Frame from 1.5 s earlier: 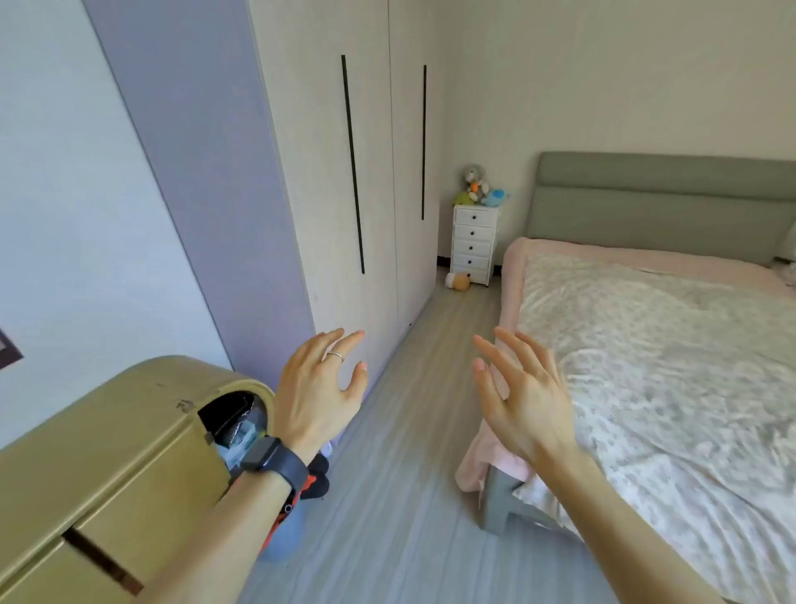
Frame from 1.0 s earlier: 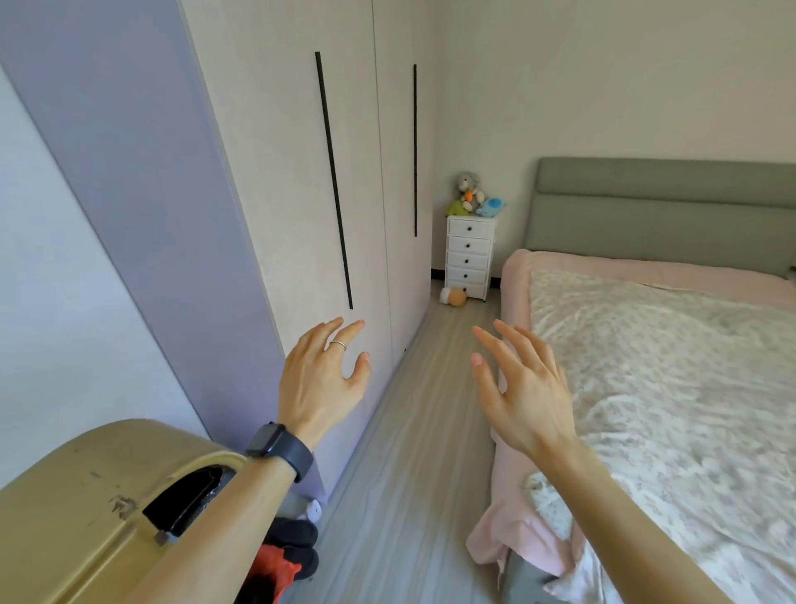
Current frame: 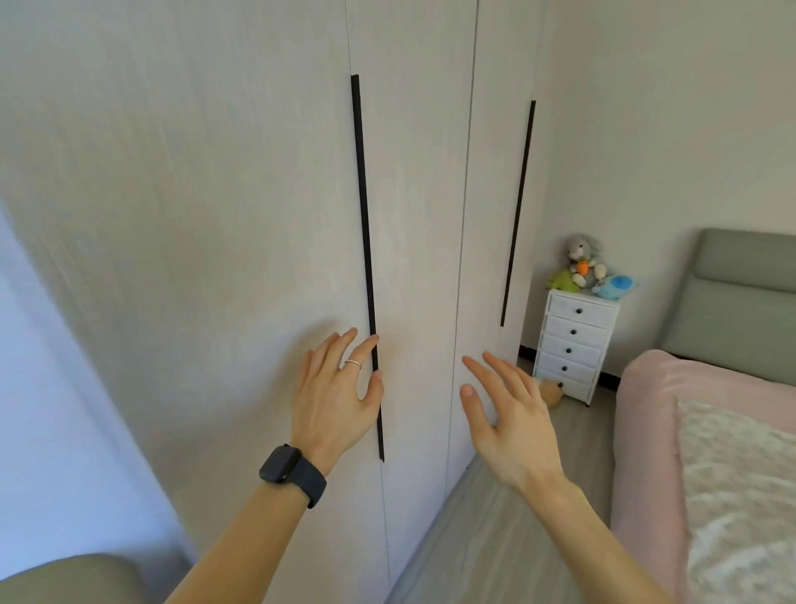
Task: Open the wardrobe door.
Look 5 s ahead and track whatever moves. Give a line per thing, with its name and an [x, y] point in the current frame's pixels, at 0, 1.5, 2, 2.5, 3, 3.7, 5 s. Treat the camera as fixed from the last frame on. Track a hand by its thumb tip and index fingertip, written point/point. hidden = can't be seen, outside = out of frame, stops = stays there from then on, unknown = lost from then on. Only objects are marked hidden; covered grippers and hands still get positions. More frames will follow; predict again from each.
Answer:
wardrobe door with long black handle: [218, 274] [208, 230] [301, 257] [368, 373] [290, 400] [297, 448] [258, 280]
plain wardrobe door without handle: [417, 268] [417, 268] [417, 268] [417, 268] hidden hidden [386, 151]
left hand: [373, 374]/[371, 339] [370, 235]/[356, 191] [439, 260]/[419, 211] [531, 316]/[524, 259] [530, 427]/[595, 371] [552, 511]/[601, 483] [380, 225]/[371, 216]
right hand: [468, 390]/[466, 359] [373, 231]/[375, 197] [462, 281]/[433, 257] [497, 417]/[460, 374] outside/[447, 499] [496, 534]/[450, 473] [403, 217]/[404, 182]

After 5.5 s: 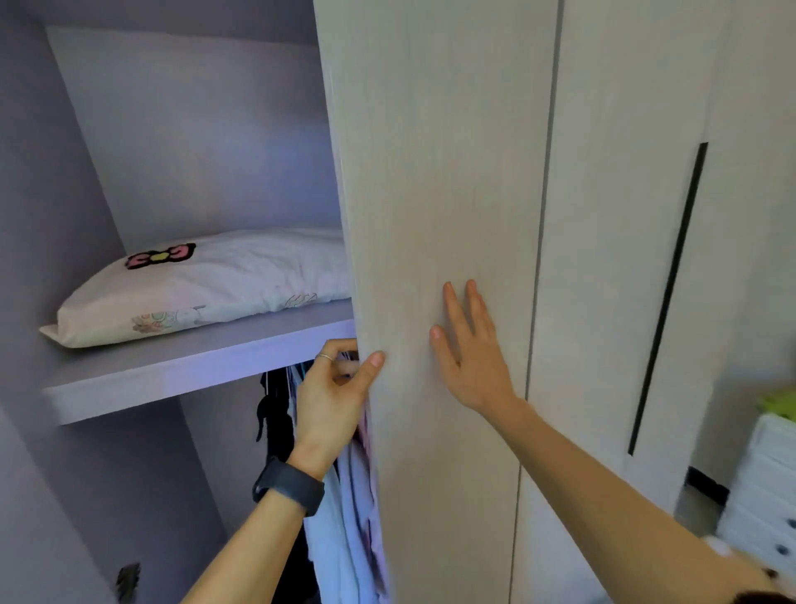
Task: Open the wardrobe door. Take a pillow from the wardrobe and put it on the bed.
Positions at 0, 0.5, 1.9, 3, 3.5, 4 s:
plain wardrobe door without handle: [442, 274] [547, 348] [531, 197] stops
pink pillow with bow patch: [230, 284] [230, 284] [230, 284] [345, 214] [346, 228] [304, 312]
left hand: [380, 352]/[369, 349] [508, 443]/[538, 397] [587, 491]/[603, 444] [308, 296]/[290, 250] [293, 301]/[293, 284] [253, 353]/[253, 314]
right hand: [438, 328]/[451, 285] [530, 519]/[539, 461] [630, 539]/[633, 505] [391, 286]/[390, 244] [397, 292]/[397, 274] [392, 397]/[392, 365]

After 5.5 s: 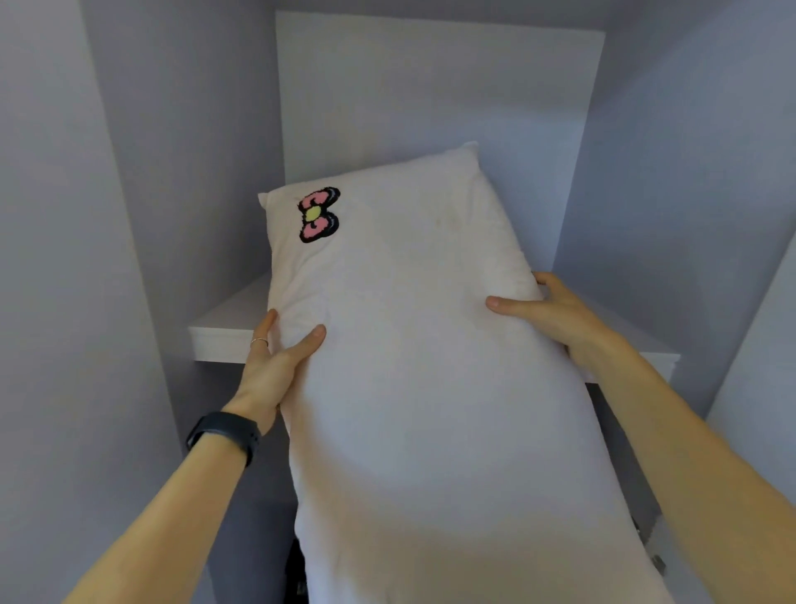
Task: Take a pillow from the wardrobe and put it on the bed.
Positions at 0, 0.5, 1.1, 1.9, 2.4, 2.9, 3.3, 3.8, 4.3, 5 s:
pink pillow with bow patch: [435, 399] [396, 443] outside outside hidden hidden hidden hidden hidden hidden
left hand: [323, 329]/[279, 309] [300, 488]/[249, 399] outside unknown
right hand: [487, 302]/[517, 278] [489, 500]/[529, 435] outside outside unknown

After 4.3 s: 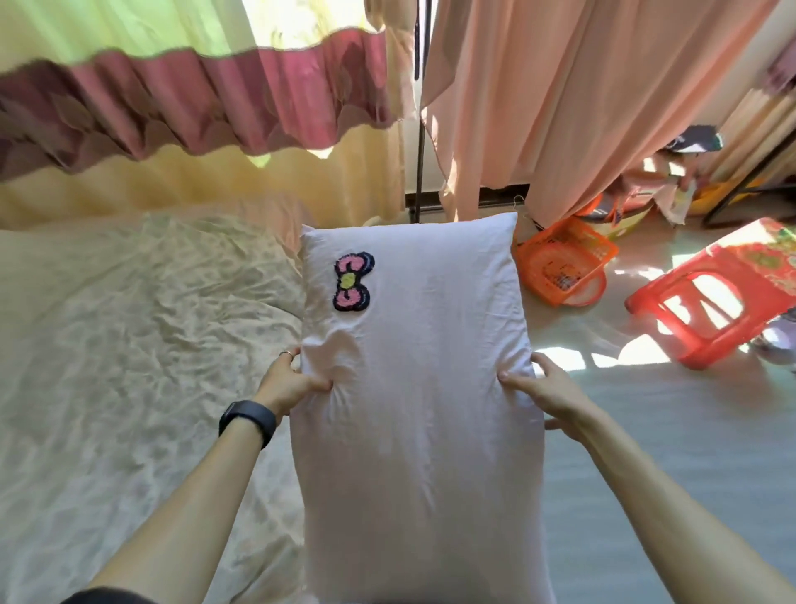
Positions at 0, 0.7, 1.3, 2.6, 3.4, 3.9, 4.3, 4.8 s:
pink pillow with bow patch: [419, 411] [367, 165] [229, 106] [82, 60] outside outside outside outside
left hand: [332, 383]/[313, 350] [306, 179]/[286, 175] [174, 125]/[142, 133] [78, 100]/[44, 117] outside outside outside outside
right hand: [498, 371]/[512, 356] [409, 142]/[418, 141] [250, 78]/[252, 69] [69, 60]/[53, 65] outside outside outside outside

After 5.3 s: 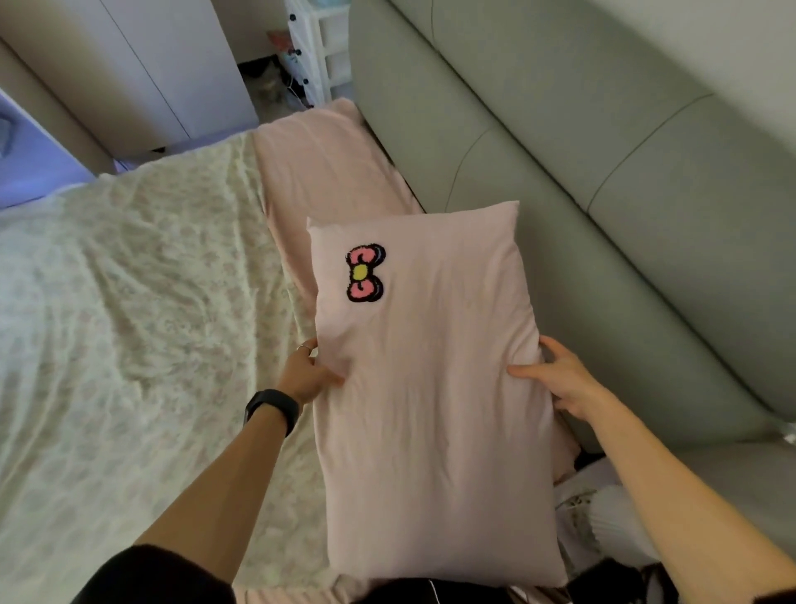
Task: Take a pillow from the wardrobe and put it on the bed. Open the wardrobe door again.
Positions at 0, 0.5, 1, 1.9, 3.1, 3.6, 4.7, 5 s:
pink pillow with bow patch: [429, 392] [440, 347] [438, 352] [436, 349] [374, 330] stops
left hand: [342, 384]/[326, 343] [375, 351]/[348, 336] [377, 354]/[352, 339] [421, 337]/[401, 318] outside unknown
right hand: [505, 370]/[523, 340] [483, 307]/[493, 286] [472, 311]/[480, 295] [449, 336]/[456, 312] outside unknown

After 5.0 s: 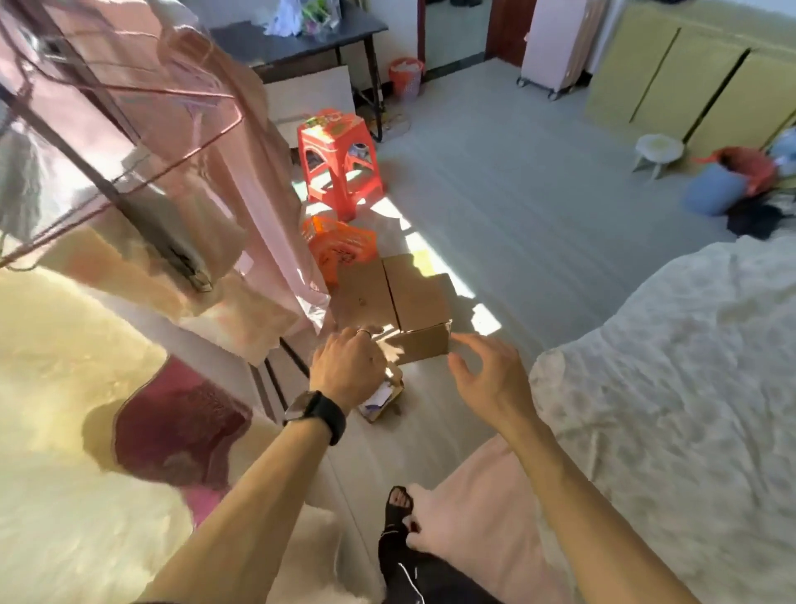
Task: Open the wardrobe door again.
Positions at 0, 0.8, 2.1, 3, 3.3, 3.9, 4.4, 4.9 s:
left hand: [378, 350]/[380, 329] [646, 116]/[657, 111] outside outside outside outside outside outside
right hand: [453, 353]/[451, 337] [713, 141]/[717, 135] outside outside outside outside outside outside

